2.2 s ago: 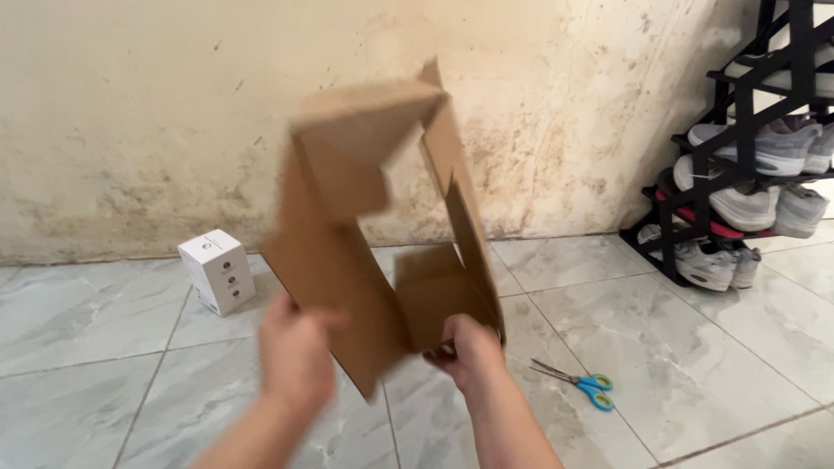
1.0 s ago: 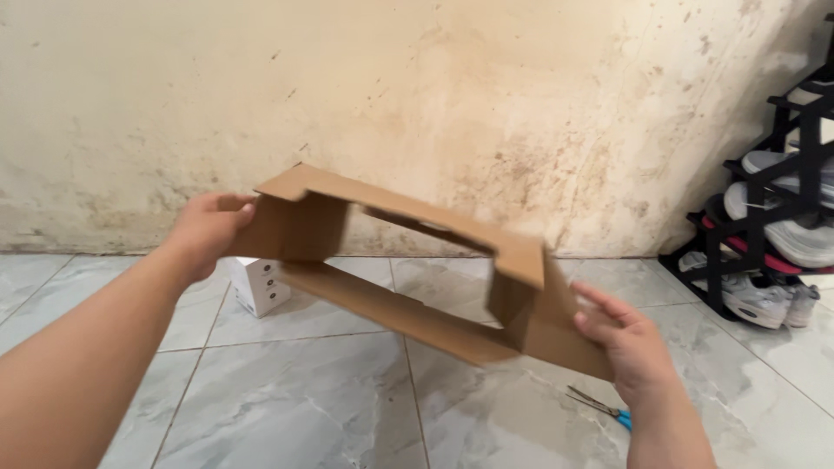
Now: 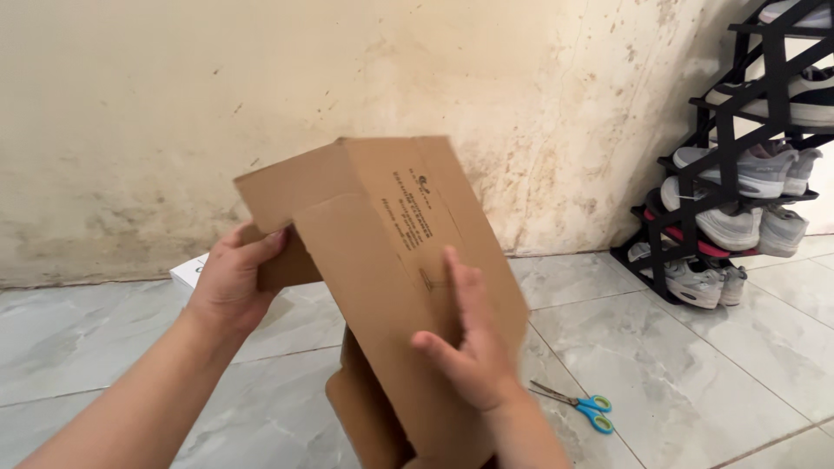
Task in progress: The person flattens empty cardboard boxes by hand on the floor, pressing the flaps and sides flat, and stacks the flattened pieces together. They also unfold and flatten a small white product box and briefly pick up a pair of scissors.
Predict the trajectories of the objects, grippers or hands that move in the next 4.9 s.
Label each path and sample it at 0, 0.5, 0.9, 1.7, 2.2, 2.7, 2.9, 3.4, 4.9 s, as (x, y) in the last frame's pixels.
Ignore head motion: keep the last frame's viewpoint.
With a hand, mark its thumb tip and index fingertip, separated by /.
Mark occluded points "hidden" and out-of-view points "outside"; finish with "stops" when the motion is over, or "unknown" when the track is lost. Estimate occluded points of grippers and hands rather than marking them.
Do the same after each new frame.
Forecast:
brown cardboard vacuum cleaner box: (404, 293) (426, 348) (408, 372) (395, 362) (380, 369) (369, 341) (351, 303) (362, 226) (371, 361)
left hand: (282, 233)/(295, 211) (347, 344)/(321, 336) (385, 379)/(373, 355) (374, 341)/(362, 316) (392, 458)/(384, 384) (368, 389)/(367, 371) (345, 324)/(342, 338) (353, 230)/(333, 161) (352, 334)/(333, 319)
right hand: (408, 348)/(455, 252) (379, 385)/(393, 350) (374, 407)/(382, 373) (400, 349)/(417, 328) outside/(390, 413) (394, 429)/(381, 389) (382, 353)/(376, 343) (410, 223)/(416, 214) (427, 353)/(459, 332)

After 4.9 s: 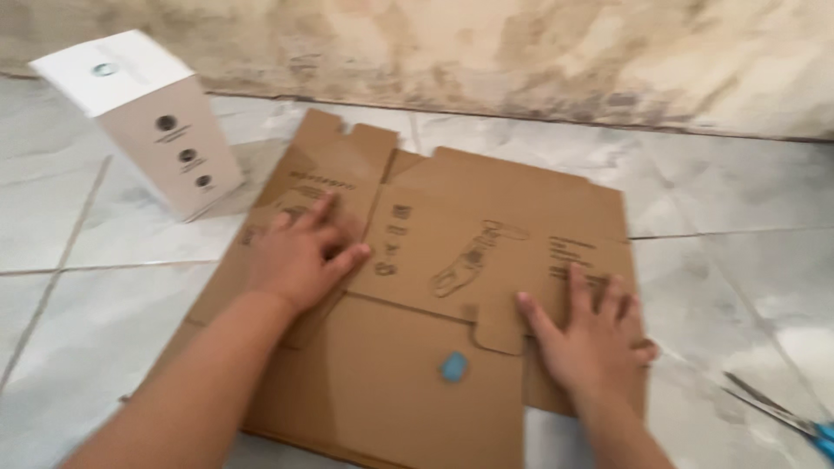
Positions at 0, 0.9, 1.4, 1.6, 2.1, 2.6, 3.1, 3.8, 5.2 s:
brown cardboard vacuum cleaner box: (417, 293) (459, 182) (430, 252) (380, 280) (396, 318) (388, 290) (427, 287) outside outside
left hand: (387, 245)/(355, 207) (146, 123)/(149, 76) (55, 141)/(63, 120) (84, 255)/(129, 231) (415, 347)/(408, 262) (314, 253)/(185, 231) (216, 203)/(170, 227) unknown
right hand: (519, 297)/(578, 265) (763, 257)/(771, 224) (771, 321)/(771, 288) (686, 366)/(654, 334) (444, 336)/(483, 271) (520, 332)/(622, 299) (748, 407)/(689, 385) unknown

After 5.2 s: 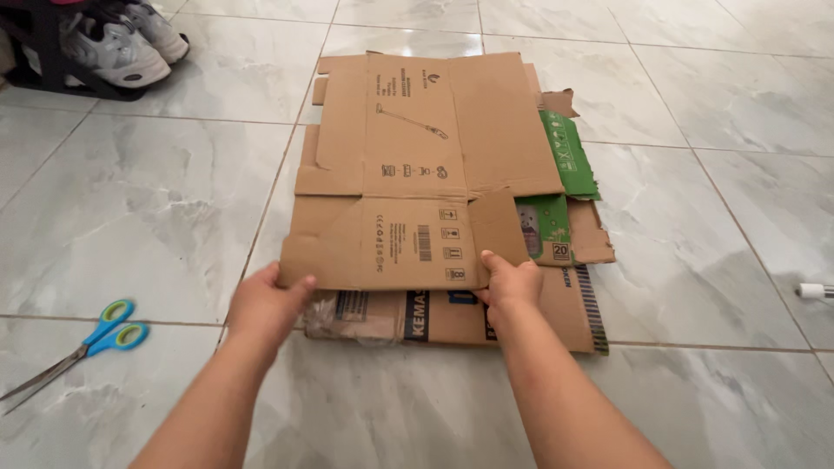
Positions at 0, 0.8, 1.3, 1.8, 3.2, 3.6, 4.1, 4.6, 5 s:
brown cardboard vacuum cleaner box: (417, 169) (403, 160) (403, 160) (403, 160) (403, 160) (403, 160) hidden hidden hidden
left hand: (311, 285)/(301, 274) (191, 219)/(170, 194) unknown
right hand: (486, 250)/(497, 252) (387, 151)/(448, 133) unknown

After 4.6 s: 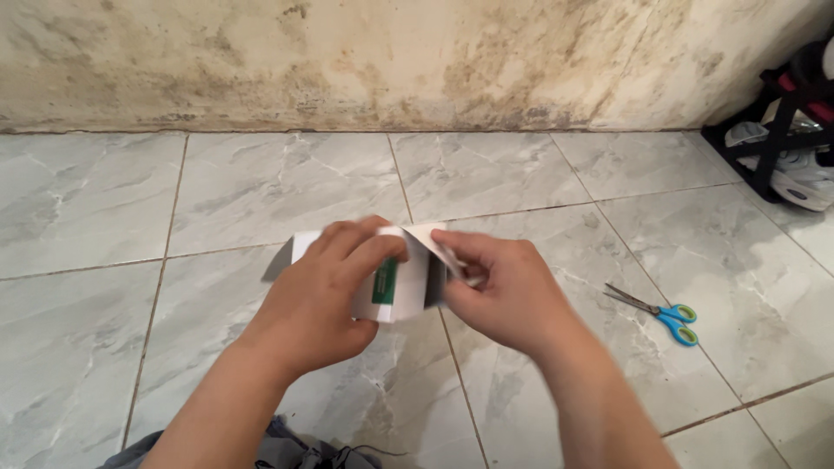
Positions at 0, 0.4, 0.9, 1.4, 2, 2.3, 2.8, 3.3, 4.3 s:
small white baby bottle box: (384, 271) (387, 255) (361, 262) (383, 262) (376, 264) (318, 226) (323, 269) (310, 244) (332, 238)
left hand: (366, 318)/(397, 249) (367, 314)/(366, 231) (323, 314)/(352, 264) (357, 329)/(374, 227) (370, 300)/(299, 214) (276, 217)/(225, 225) (238, 215)/(288, 239) (282, 246)/(311, 225) (308, 241)/(264, 199)
right hand: (436, 276)/(435, 225) (400, 273)/(429, 234) (405, 272)/(414, 235) (384, 271)/(395, 206) (453, 216)/(453, 189) (349, 338)/(413, 206) (385, 265)/(373, 241) (350, 346)/(352, 249) (393, 259)/(395, 252)

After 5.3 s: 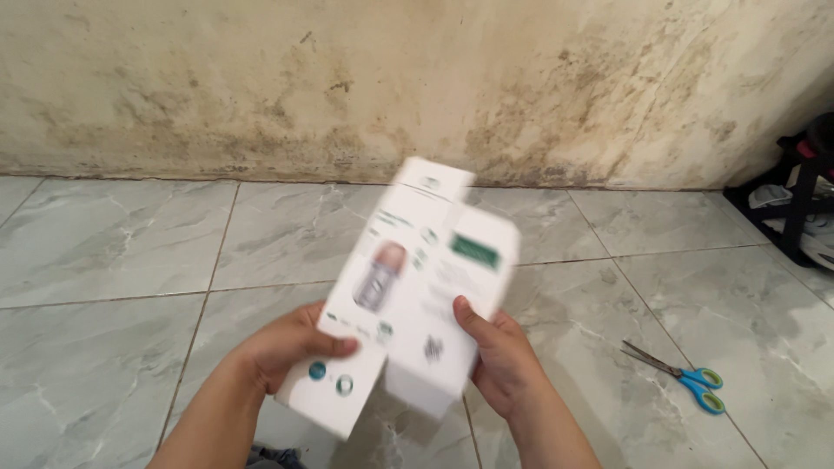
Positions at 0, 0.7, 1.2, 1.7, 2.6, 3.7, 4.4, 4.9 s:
small white baby bottle box: (404, 293) (419, 339) (427, 340) (412, 310) (461, 314) outside outside outside
left hand: (359, 346)/(374, 320) (323, 289)/(342, 289) (362, 324)/(358, 298) (406, 343)/(393, 292) (419, 323)/(372, 328) outside outside outside
right hand: (459, 305)/(450, 299) (452, 377)/(420, 335) (408, 414)/(401, 337) (387, 368)/(410, 300) (465, 311)/(468, 313) outside outside outside

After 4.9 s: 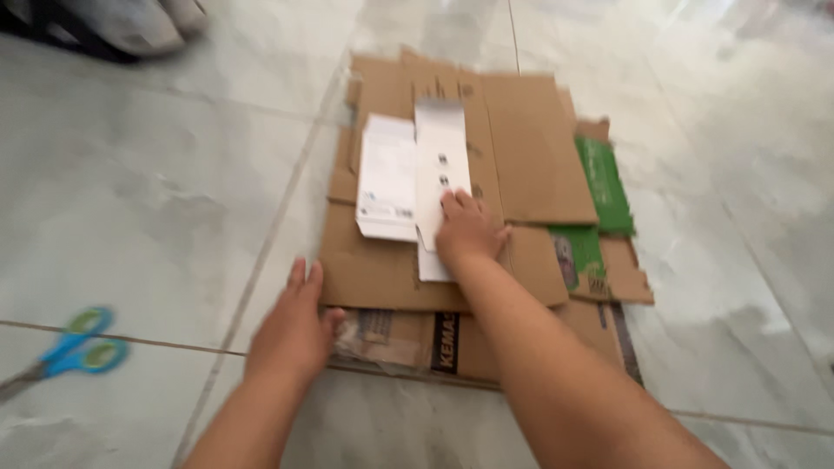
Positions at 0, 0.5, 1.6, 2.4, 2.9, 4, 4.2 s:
small white baby bottle box: (414, 185) (405, 207) (405, 207) (405, 207) (405, 207) hidden hidden
blue-handled scissors: (50, 365) (50, 365) outside hidden hidden hidden hidden
left hand: (339, 306)/(315, 253) (158, 292)/(108, 241) outside outside unknown
right hand: (450, 221)/(447, 194) (207, 186)/(233, 133) outside outside unknown

